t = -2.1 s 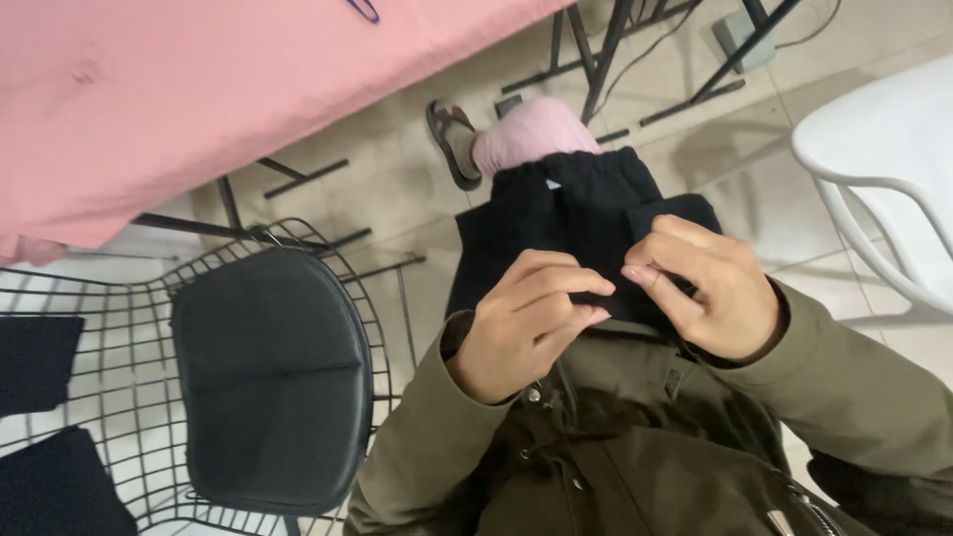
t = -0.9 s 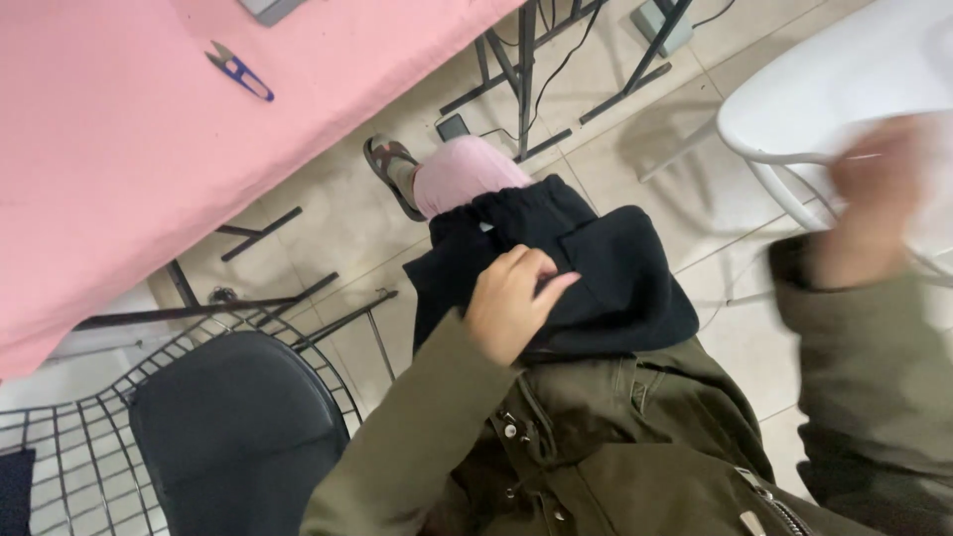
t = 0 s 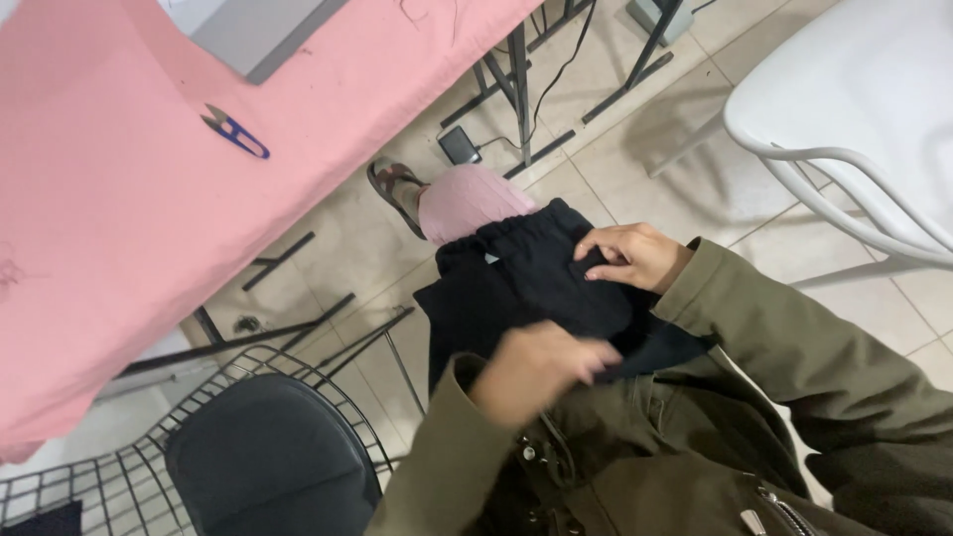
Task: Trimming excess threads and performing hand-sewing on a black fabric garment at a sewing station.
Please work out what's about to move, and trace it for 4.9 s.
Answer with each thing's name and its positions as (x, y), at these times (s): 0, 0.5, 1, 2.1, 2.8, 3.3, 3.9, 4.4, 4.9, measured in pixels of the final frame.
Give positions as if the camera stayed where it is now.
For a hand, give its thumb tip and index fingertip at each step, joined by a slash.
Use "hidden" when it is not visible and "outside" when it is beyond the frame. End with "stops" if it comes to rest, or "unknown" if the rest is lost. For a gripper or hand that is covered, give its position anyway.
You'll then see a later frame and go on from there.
black fabric garment: (551, 295) (537, 306) (524, 304) (519, 303) (534, 299) (527, 291) (520, 303) (498, 307) (506, 308)
blue thread snips: (237, 134) (237, 134) (237, 134) (237, 134) (237, 134) (237, 134) (241, 157) (463, 260) (463, 260)
left hand: (580, 358)/(602, 347) (568, 298)/(566, 277) (546, 314)/(524, 287) (550, 330)/(526, 319) (477, 270)/(472, 272) (470, 265)/(465, 267) (455, 273)/(450, 270) (444, 270)/(435, 268) (458, 279)/(448, 274)
right hand: (590, 276)/(579, 254) (569, 285)/(575, 262) (570, 313)/(572, 312) (572, 320)/(576, 318) (281, 113)/(291, 97) (290, 104)/(274, 97) (259, 167)/(239, 155) (477, 272)/(483, 253) (479, 272)/(478, 251)

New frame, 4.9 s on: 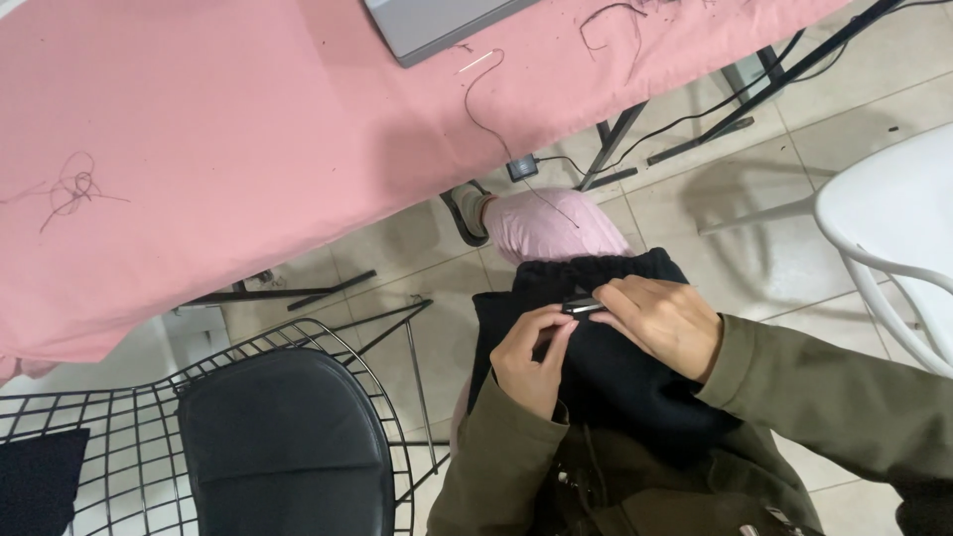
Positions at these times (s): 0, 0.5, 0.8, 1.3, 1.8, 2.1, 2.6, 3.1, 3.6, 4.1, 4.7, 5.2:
black fabric garment: (608, 365) (609, 367) (630, 369) (634, 345) (642, 360) (640, 355) (612, 362) (612, 389) (616, 401) (604, 391) (630, 384) (624, 338)
blue thread snips: (585, 307) (588, 310) (635, 297) (670, 295) (810, 311) (771, 318) (706, 330) (660, 348) (676, 420) (645, 429) (382, 200) (378, 166)
sewing needle with black thread: (476, 63) (476, 63) (476, 63) (476, 63) (476, 63) (476, 63) (476, 63) (476, 63) (476, 63) (476, 63) (476, 63) (446, 93)
left hand: (573, 324)/(563, 316) (576, 326)/(569, 319) (582, 322)/(575, 315) (653, 26)/outside (616, 383)/(632, 329) (546, 320)/(539, 273) (571, 336)/(554, 311) (596, 371)/(581, 355) (599, 369)/(590, 362) (586, 363)/(590, 368) (634, 348)/(620, 338) (632, 356)/(625, 345)
right hand: (598, 324)/(605, 303) (604, 322)/(614, 306) (618, 317)/(614, 279) (641, 315)/(644, 296) (758, 324)/(756, 308) (837, 307)/(839, 304) (671, 333)/(666, 300) (621, 361)/(610, 350) (635, 377)/(627, 362) (620, 384)/(619, 368) (402, 204)/(385, 179) (462, 93)/(462, 77)

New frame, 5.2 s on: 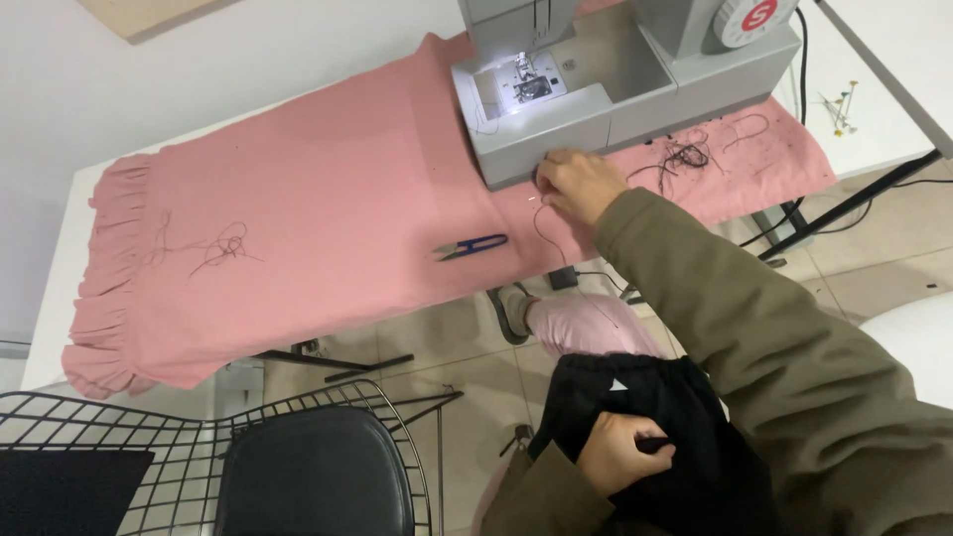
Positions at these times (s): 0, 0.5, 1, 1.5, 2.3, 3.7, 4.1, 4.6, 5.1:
black fabric garment: (663, 432) (667, 445) (666, 456) (663, 462) (663, 445) (662, 458) stops
sewing needle with black thread: (536, 197) (573, 270) (619, 361) (677, 475) (672, 488) (681, 505) (689, 506) (681, 500) (676, 513)
left hand: (671, 450)/(663, 439) (649, 447)/(639, 430) (636, 434)/(626, 421) (638, 447)/(626, 451) (647, 474)/(659, 467) (658, 514)/(655, 492) (657, 516)/(649, 495) (656, 518)/(645, 500) (660, 520)/(648, 505)
right hand: (545, 198)/(547, 187) (567, 188)/(573, 182) (790, 374)/(793, 372) (684, 480)/(685, 473) (680, 498)/(708, 504) (702, 503)/(693, 479) (705, 499)/(694, 475) (706, 496)/(687, 471) (689, 505)/(682, 481)

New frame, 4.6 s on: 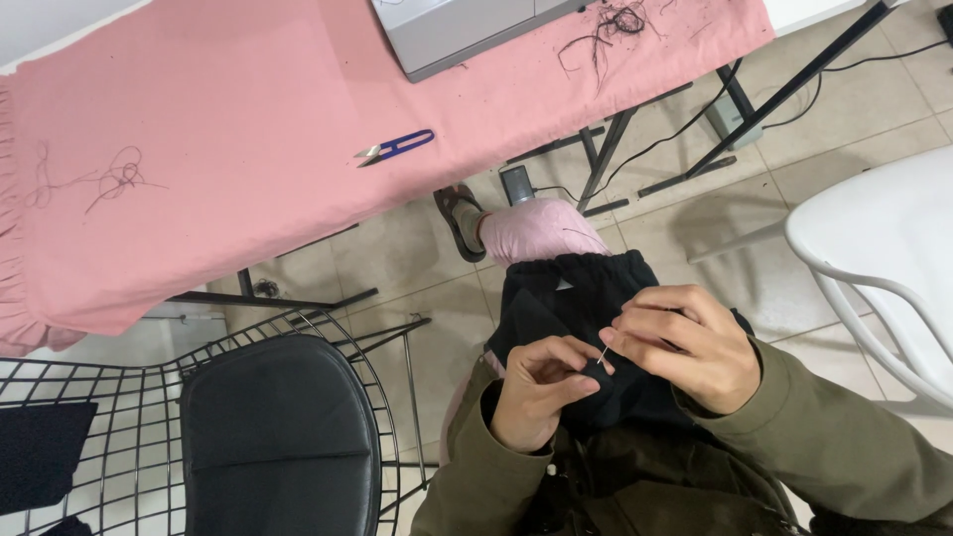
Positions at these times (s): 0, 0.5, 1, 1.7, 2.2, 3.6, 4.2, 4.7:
black fabric garment: (593, 328) (594, 328) (597, 323) (614, 341) (615, 343) (596, 337) stops
sewing needle with black thread: (603, 354) (599, 366) (592, 372) hidden hidden (589, 354) (588, 360) (596, 367)
left hand: (594, 385)/(583, 371) (596, 385)/(585, 375) (591, 378)/(581, 367) (571, 366)/(557, 358) (573, 369)/(558, 364) (582, 385)/(569, 373) (584, 391)/(572, 377) (588, 395)/(580, 380)
right hand: (632, 352)/(610, 329) (617, 362)/(607, 339) (615, 378)/(602, 348) (858, 526)/(812, 517) (914, 398)/(882, 385) (610, 348)/(600, 337) (604, 355)/(597, 339) (612, 370)/(602, 346)

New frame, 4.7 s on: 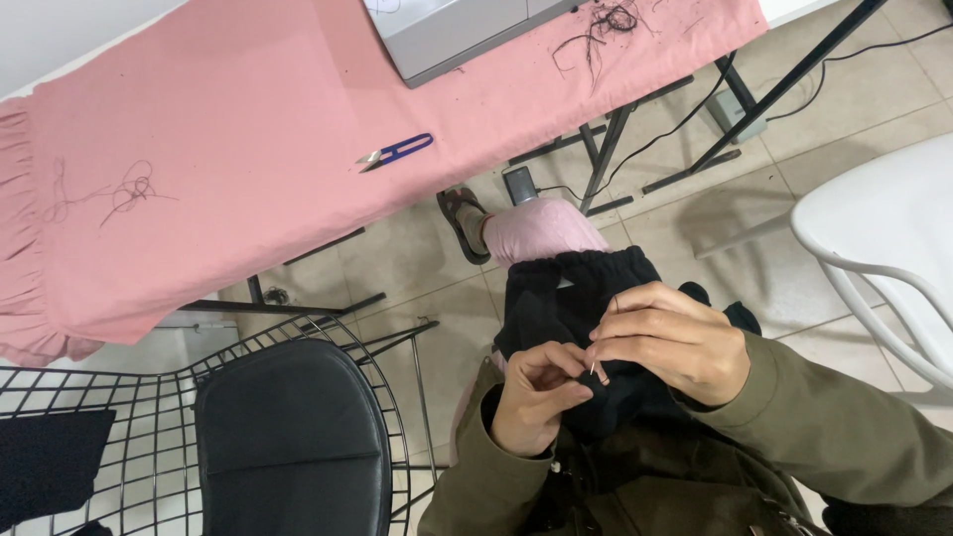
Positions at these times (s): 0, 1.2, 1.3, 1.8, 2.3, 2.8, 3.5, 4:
sewing needle with black thread: (593, 365) hidden hidden (613, 356) (591, 349) (582, 352) hidden hidden
left hand: (589, 393)/(580, 379) (575, 371)/(563, 367) (573, 371)/(563, 365) (582, 381)/(569, 374) (581, 380)/(571, 375) (583, 381)/(572, 374) (580, 372)/(573, 365) (581, 371)/(571, 368)
right hand: (609, 367)/(597, 343) (825, 461)/(803, 440) (831, 415)/(811, 395) (650, 337)/(629, 329) (615, 347)/(600, 329) (607, 346)/(589, 333) (609, 420)/(585, 401) (821, 190)/(808, 186)

